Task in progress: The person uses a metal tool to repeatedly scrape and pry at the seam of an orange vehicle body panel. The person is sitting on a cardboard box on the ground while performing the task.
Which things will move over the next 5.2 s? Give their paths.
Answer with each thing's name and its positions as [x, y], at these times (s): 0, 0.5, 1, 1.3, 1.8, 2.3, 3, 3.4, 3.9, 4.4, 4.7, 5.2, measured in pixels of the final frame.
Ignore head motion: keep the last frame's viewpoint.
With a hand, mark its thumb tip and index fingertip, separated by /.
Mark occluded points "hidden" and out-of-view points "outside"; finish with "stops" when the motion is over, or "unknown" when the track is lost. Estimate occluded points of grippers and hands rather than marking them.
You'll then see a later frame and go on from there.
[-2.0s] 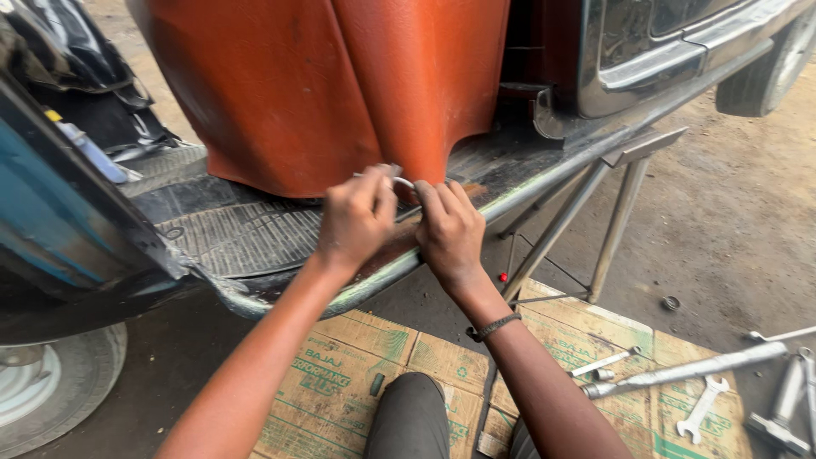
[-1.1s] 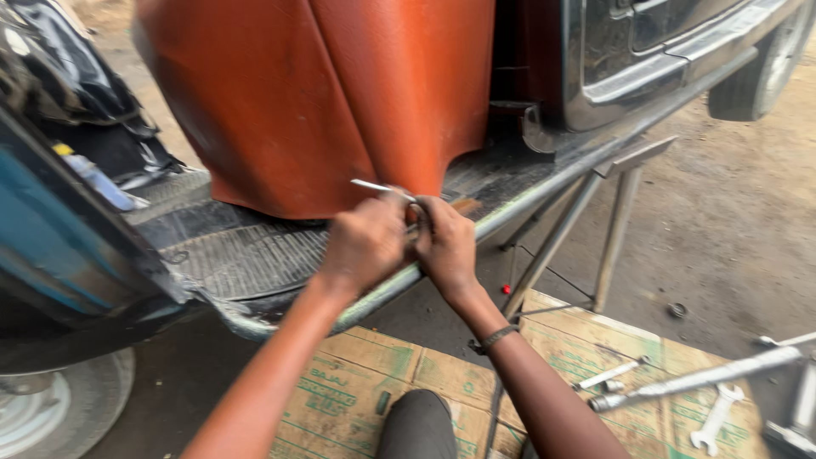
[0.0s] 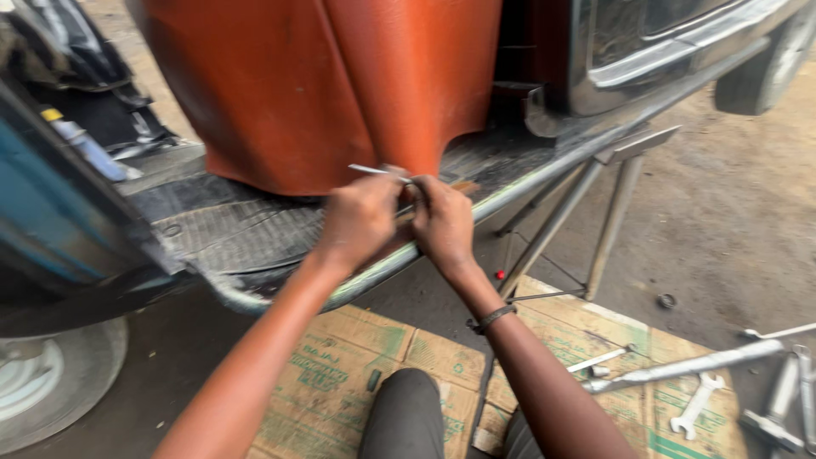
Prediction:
bent thin metal rod: [398, 176] [395, 178] [388, 179] [382, 186] [388, 178] [396, 181] [390, 181] [390, 174] [392, 181] [379, 174] [384, 168] [386, 173]
small piece of sandpaper: [396, 172] [381, 166] [375, 160] [376, 162] [375, 160] [395, 173] [370, 165] [396, 175] [387, 170] [396, 185] [396, 179] [406, 181]
left hand: [391, 187]/[398, 174] [382, 178]/[384, 163] [369, 171]/[375, 157] [369, 175]/[375, 159] [368, 169]/[372, 151] [387, 177]/[394, 174] [365, 172]/[372, 165] [386, 194]/[395, 175] [377, 185]/[388, 168] [379, 191]/[391, 178] [375, 191]/[396, 172] [387, 195]/[402, 181]
right hand: [413, 188]/[412, 183] [412, 186]/[411, 182] [398, 192]/[400, 190] [390, 199]/[391, 196] [401, 193]/[394, 202] [403, 190]/[397, 198] [402, 200]/[402, 196] stops

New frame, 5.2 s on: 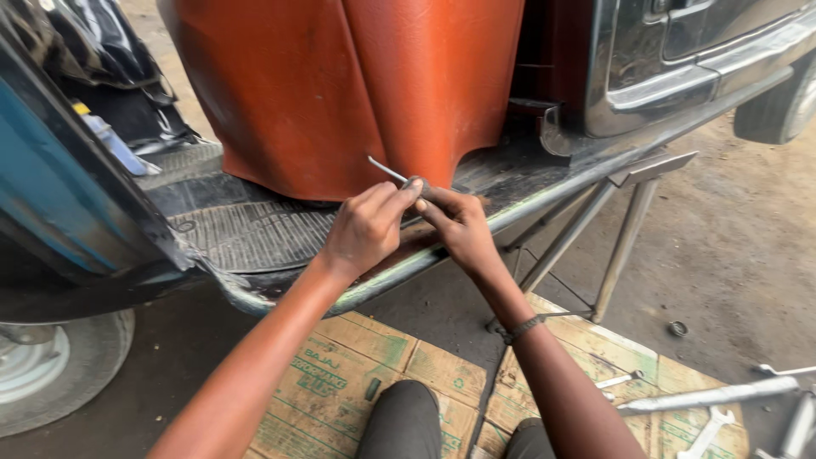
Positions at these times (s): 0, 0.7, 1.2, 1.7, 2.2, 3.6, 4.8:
bent thin metal rod: [398, 177] [407, 182] [398, 184] [396, 174] [401, 187] [400, 193] [380, 188]
small piece of sandpaper: [417, 186] [406, 171] [385, 164] [412, 181] [384, 164] [390, 178] [403, 195]
left hand: [397, 199]/[413, 186] [391, 185]/[410, 175] [376, 171]/[385, 158] [398, 198]/[410, 184] [379, 169]/[388, 157] [388, 183]/[391, 167] [398, 205]/[402, 191]

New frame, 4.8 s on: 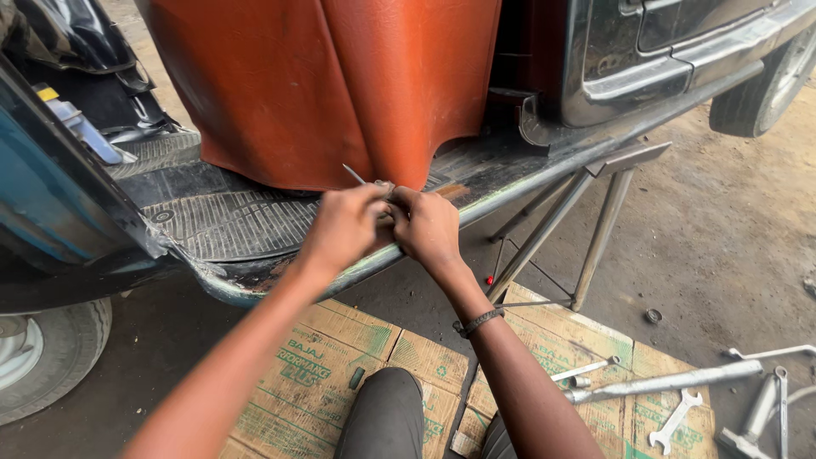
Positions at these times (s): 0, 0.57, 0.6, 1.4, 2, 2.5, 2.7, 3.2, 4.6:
bent thin metal rod: [361, 181] [379, 192] [375, 189] [373, 181] [368, 175] [374, 173] [371, 175] [361, 172] [371, 180]
small piece of sandpaper: [384, 187] [365, 180] [380, 188] [359, 165] [381, 180] [355, 169] [357, 169] [362, 168] [357, 162]
left hand: [379, 198]/[383, 184] [367, 195]/[374, 181] [368, 193]/[374, 179] [357, 177]/[359, 154] [371, 189]/[379, 176] [348, 185]/[355, 172] [324, 173]/[325, 157] [360, 168]/[361, 175] [362, 181]/[373, 170]
right hand: [388, 204]/[392, 200] [389, 204]/[391, 202] [389, 205]/[390, 202] [391, 195]/[394, 190] [393, 192]/[398, 194] [393, 188]/[400, 188] [391, 191]/[400, 193] [381, 196]/[383, 192] [394, 195]/[397, 199]

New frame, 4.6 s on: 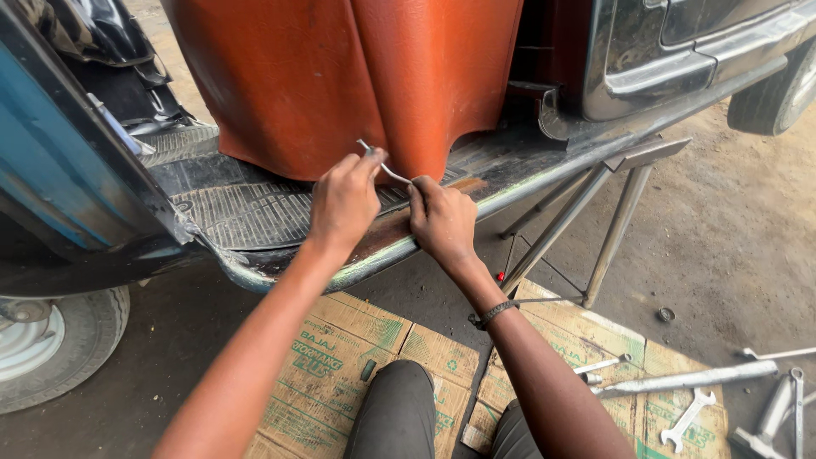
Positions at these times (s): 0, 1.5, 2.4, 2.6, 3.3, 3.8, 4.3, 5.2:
small piece of sandpaper: [377, 154] [383, 165] [371, 157] [383, 160] [368, 153] [395, 161] [401, 165] [394, 151]

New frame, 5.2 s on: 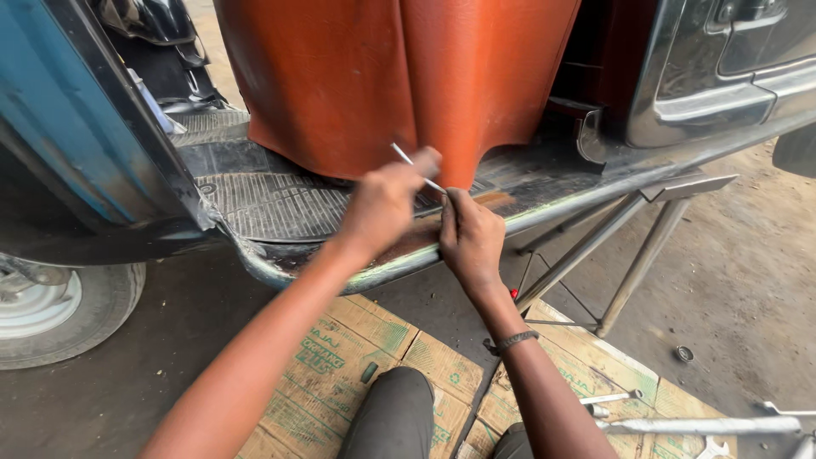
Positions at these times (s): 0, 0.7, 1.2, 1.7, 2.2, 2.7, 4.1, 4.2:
bent thin metal rod: [426, 180] [425, 183] [417, 179] [414, 183] [420, 165] [423, 155] [418, 153] [417, 162]
small piece of sandpaper: [428, 159] [423, 167] [419, 170] [402, 154] [399, 159] [394, 135] [437, 167] [406, 145]
left hand: [411, 182]/[430, 160] [411, 178]/[422, 162] [413, 173]/[425, 164] [414, 167]/[426, 161] [408, 166]/[418, 154] [388, 146]/[390, 130] [422, 165]/[426, 162] [410, 156]/[413, 154]

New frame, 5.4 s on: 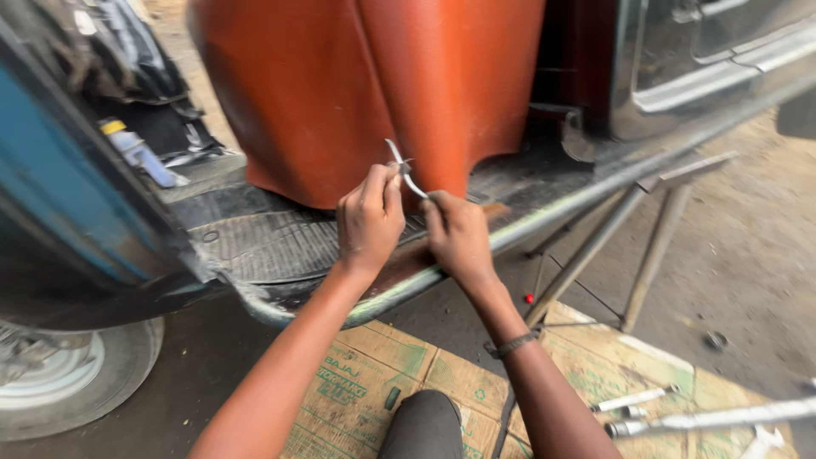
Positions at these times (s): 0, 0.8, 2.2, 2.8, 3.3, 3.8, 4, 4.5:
bent thin metal rod: [409, 181] [411, 174] [403, 166] [419, 168] [423, 168] [421, 170] [424, 174] [417, 175]
small piece of sandpaper: [402, 167] [433, 183] [422, 177] [425, 171] [440, 179] [434, 175] [446, 182] [446, 184]
left hand: [410, 179]/[411, 180] [417, 181]/[420, 179] [413, 173]/[413, 174] [421, 178]/[422, 175] [428, 184]/[430, 178] [429, 180]/[430, 180] [432, 187]/[437, 185] [429, 187]/[432, 183]
right hand: [428, 201]/[429, 203] [436, 203]/[436, 201] [428, 203]/[427, 195] [441, 195]/[433, 213] [449, 193]/[443, 210] [449, 193]/[442, 210] [452, 193]/[449, 210] [449, 195]/[455, 215]

